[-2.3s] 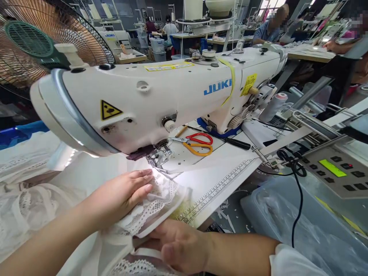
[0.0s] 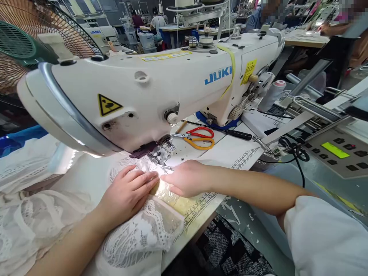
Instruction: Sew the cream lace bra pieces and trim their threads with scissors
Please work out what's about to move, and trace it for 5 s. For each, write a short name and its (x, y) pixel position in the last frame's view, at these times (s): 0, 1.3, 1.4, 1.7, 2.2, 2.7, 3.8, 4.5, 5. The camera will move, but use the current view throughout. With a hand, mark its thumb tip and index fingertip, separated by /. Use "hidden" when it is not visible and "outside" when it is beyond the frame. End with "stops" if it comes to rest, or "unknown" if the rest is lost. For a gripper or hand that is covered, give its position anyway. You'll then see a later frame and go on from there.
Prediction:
cream lace bra piece: (137, 211) (131, 198) (126, 204) (134, 206) (143, 199) (142, 196) (142, 194) (138, 187) (136, 174)
left hand: (148, 188)/(161, 181) (145, 189)/(144, 196) (142, 179)/(138, 186) (132, 175)/(133, 176) (136, 180)/(148, 170) (141, 181)/(152, 174) (140, 175)/(151, 168) (149, 202)/(148, 177) (141, 186)/(139, 164)
right hand: (170, 190)/(168, 183) (175, 203)/(171, 192) (170, 222)/(160, 189) (153, 222)/(157, 216) (169, 193)/(172, 195) (168, 194)/(175, 198) (165, 190)/(172, 192) (178, 188)/(172, 186) (176, 185)/(160, 169)

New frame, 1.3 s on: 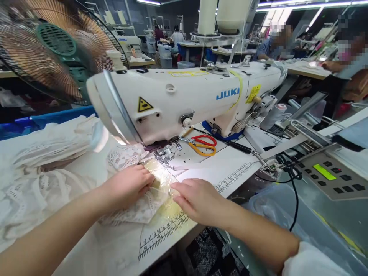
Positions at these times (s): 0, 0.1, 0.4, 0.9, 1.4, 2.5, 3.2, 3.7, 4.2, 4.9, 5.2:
cream lace bra piece: (135, 188) (130, 194) (135, 198) (142, 193) (142, 190) (142, 188) (140, 181) (140, 168) (142, 163) (136, 156) (136, 157)
left hand: (148, 183)/(146, 189) (148, 172)/(143, 178) (140, 167)/(140, 169) (141, 173)/(151, 167) (145, 175)/(154, 171) (144, 170)/(154, 166) (149, 197)/(151, 174) (142, 181)/(143, 160) (140, 168)/(137, 157) (135, 153)/(124, 156) (156, 178)/(160, 176)
right hand: (174, 199)/(171, 190) (168, 215)/(162, 184) (152, 214)/(155, 209) (169, 190)/(171, 193) (168, 191)/(174, 195) (165, 187)/(171, 190) (177, 187)/(171, 185) (176, 184)/(162, 168) (180, 183)/(170, 178) (191, 190)/(178, 192) (186, 191)/(176, 191)

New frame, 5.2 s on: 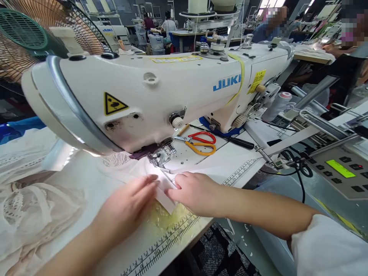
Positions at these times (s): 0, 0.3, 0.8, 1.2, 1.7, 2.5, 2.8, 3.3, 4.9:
cream lace bra piece: (124, 165) (122, 166) (119, 163) (116, 163) (112, 162) (112, 140) (115, 131) (109, 141) (109, 141)
cream lace bra piece: (35, 211) (35, 211) (35, 211) (35, 211) (35, 211) (35, 211) (35, 211) outside hidden
left hand: (150, 187)/(155, 183) (162, 207)/(168, 197) (153, 200)/(158, 190) (147, 189)/(154, 182) (141, 177)/(148, 171) (114, 150)/(104, 159) (106, 138)/(101, 135) outside unknown
right hand: (185, 196)/(174, 197) (188, 197)/(175, 197) (179, 189)/(163, 184) (175, 189)/(157, 172) (174, 192)/(156, 168) (162, 192)/(160, 185) (165, 189)/(162, 184) (166, 191)/(161, 185) unknown

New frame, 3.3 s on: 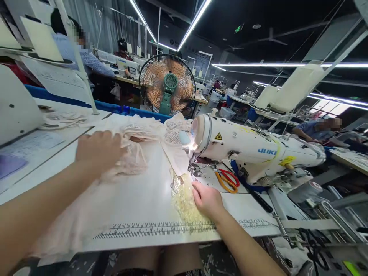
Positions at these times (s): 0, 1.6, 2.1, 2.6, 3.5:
cream lace bra piece: (118, 159) hidden (173, 230) (174, 244) (203, 249)

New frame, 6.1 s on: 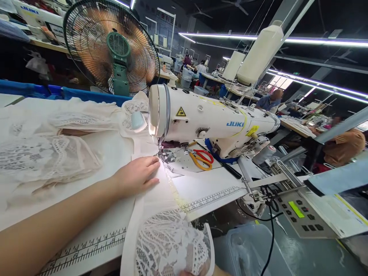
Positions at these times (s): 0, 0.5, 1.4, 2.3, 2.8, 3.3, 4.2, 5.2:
cream lace bra piece: (170, 244) (168, 240) (155, 224) (144, 196) (134, 194) (128, 196) (132, 197) (133, 173)
left hand: (157, 178)/(158, 170) (158, 175)/(158, 169) (161, 179)/(160, 180) (164, 168)/(161, 171) (164, 169)/(158, 167) (157, 179)/(162, 182) (157, 192)/(168, 184) (151, 161)/(159, 163)

